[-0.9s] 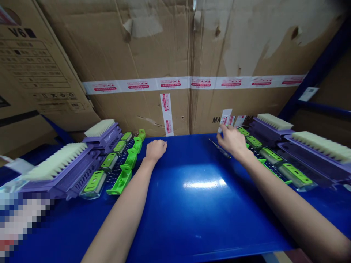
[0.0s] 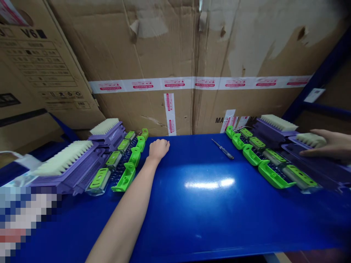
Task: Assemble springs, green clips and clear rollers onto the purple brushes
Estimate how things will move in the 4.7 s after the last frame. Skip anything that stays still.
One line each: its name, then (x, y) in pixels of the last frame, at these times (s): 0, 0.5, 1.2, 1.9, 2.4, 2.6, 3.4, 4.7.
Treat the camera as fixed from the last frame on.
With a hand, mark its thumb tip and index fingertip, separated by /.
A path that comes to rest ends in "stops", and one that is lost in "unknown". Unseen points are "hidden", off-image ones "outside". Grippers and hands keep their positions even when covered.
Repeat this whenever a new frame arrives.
purple brush with white bristles: (306, 134) (293, 124) (191, 145) (197, 141) (190, 142) stops
left hand: (169, 142)/(166, 146) (168, 142)/(165, 146) (168, 141)/(165, 147) (168, 141)/(165, 146) (169, 141)/(165, 146) (171, 140)/(167, 145) (180, 146)/(175, 147) (178, 145)/(175, 147)

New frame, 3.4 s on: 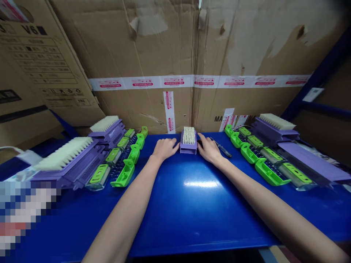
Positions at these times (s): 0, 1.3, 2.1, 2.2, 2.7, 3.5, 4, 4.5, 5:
green clip bracket: (271, 173) (271, 173) (271, 173) (271, 173) (271, 173) (271, 173) (265, 174) (236, 175) (226, 165)
left hand: (179, 143)/(174, 145) (177, 143)/(174, 144) (183, 145)/(175, 144) (183, 145)/(175, 143) (186, 146)/(180, 133) (184, 145)/(181, 133) (184, 145)/(180, 134) (185, 145)/(177, 134) (184, 146)/(176, 131)
right hand: (198, 142)/(198, 133) (203, 141)/(203, 134) (197, 140)/(199, 133) (192, 144)/(198, 133) (198, 146)/(198, 130) (244, 145)/(247, 136) (262, 176)/(260, 170) (238, 182)/(230, 171) (231, 172)/(224, 158)

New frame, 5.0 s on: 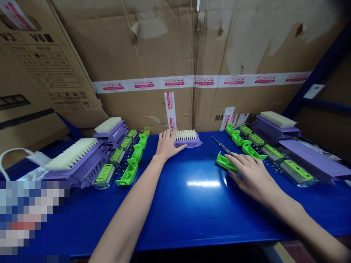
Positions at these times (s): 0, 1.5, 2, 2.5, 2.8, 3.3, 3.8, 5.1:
green clip bracket: (227, 163) (205, 142) (199, 143) (200, 147) (199, 148) (196, 142) (195, 141) (197, 148)
left hand: (186, 145)/(177, 130) (189, 147)/(182, 133) (190, 147)/(183, 134) (192, 150)/(188, 135) (193, 149)/(187, 130) (189, 148)/(191, 134) (188, 148)/(191, 134) (193, 150)/(186, 133)
right hand: (233, 169)/(225, 156) (207, 133)/(209, 128) (202, 134)/(202, 131) (204, 132)/(203, 127) (203, 134)/(203, 125) (198, 139)/(197, 127) (197, 141)/(195, 127) (200, 135)/(202, 131)

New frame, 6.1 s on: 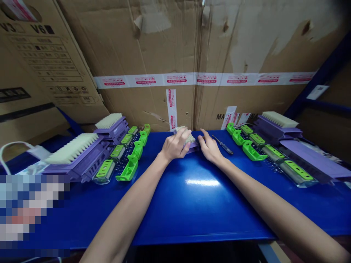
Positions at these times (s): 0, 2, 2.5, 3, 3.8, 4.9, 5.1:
purple brush with white bristles: (186, 139) (186, 138) (186, 137) (186, 137) (183, 132) (187, 130) (187, 130)
clear roller housing: (298, 175) hidden (293, 188) (245, 179) (216, 150) (211, 140) (211, 140)
green slotted plate: (298, 170) hidden (296, 182) (246, 173) (214, 147) (198, 147) (196, 146)
left hand: (189, 143)/(192, 131) (190, 143)/(183, 131) (189, 142)/(182, 131) (189, 143)/(182, 132) (178, 136)/(173, 130) (194, 149)/(193, 148) (192, 147)/(191, 147)

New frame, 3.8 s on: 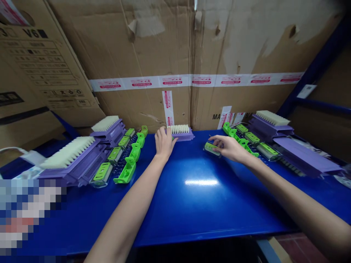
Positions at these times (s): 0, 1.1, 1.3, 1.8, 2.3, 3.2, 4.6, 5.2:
clear roller housing: (213, 149) (207, 140) stops
green slotted plate: (211, 147) (195, 147) (193, 146) (192, 146) (193, 146) (192, 146) (190, 144) (189, 143)
metal wire spring: (264, 164) (264, 164) (264, 164) (261, 162) (264, 160) (274, 134) (296, 108) (207, 131)
left hand: (176, 137)/(170, 131) (192, 149)/(191, 148) (190, 148)/(189, 147) (190, 148)/(188, 148) (190, 148)/(188, 147) (190, 147)/(189, 145) (187, 145)/(185, 144) (194, 135)/(186, 130)
right hand: (215, 149)/(208, 142) (213, 135)/(208, 133) (238, 134)/(235, 133) (261, 154)/(264, 153) (262, 156)/(262, 152) (278, 130)/(276, 122) (279, 111)/(282, 99) (214, 124)/(218, 124)

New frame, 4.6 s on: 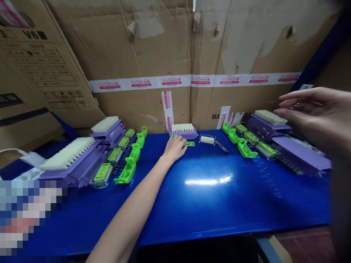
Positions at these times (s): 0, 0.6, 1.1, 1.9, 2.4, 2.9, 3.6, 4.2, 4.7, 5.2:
metal wire spring: (292, 107) (207, 130) (191, 142) (183, 146) (175, 150) (192, 139) (206, 137) (212, 136) stops
left hand: (187, 145)/(185, 144) (194, 135)/(186, 130) (192, 132)/(192, 136) (185, 149)/(184, 153) (184, 138)/(186, 139) (183, 130)/(182, 138) (187, 142)/(188, 142) (186, 143)/(186, 141) (193, 142)/(192, 141) (191, 140)/(189, 141)
right hand: (277, 111)/(280, 98) (214, 124)/(217, 123) (192, 142)/(190, 133) (198, 141)/(195, 138) (225, 133)/(228, 127) (201, 141)/(201, 126) (192, 134)/(191, 135) (194, 137)/(195, 137) stops

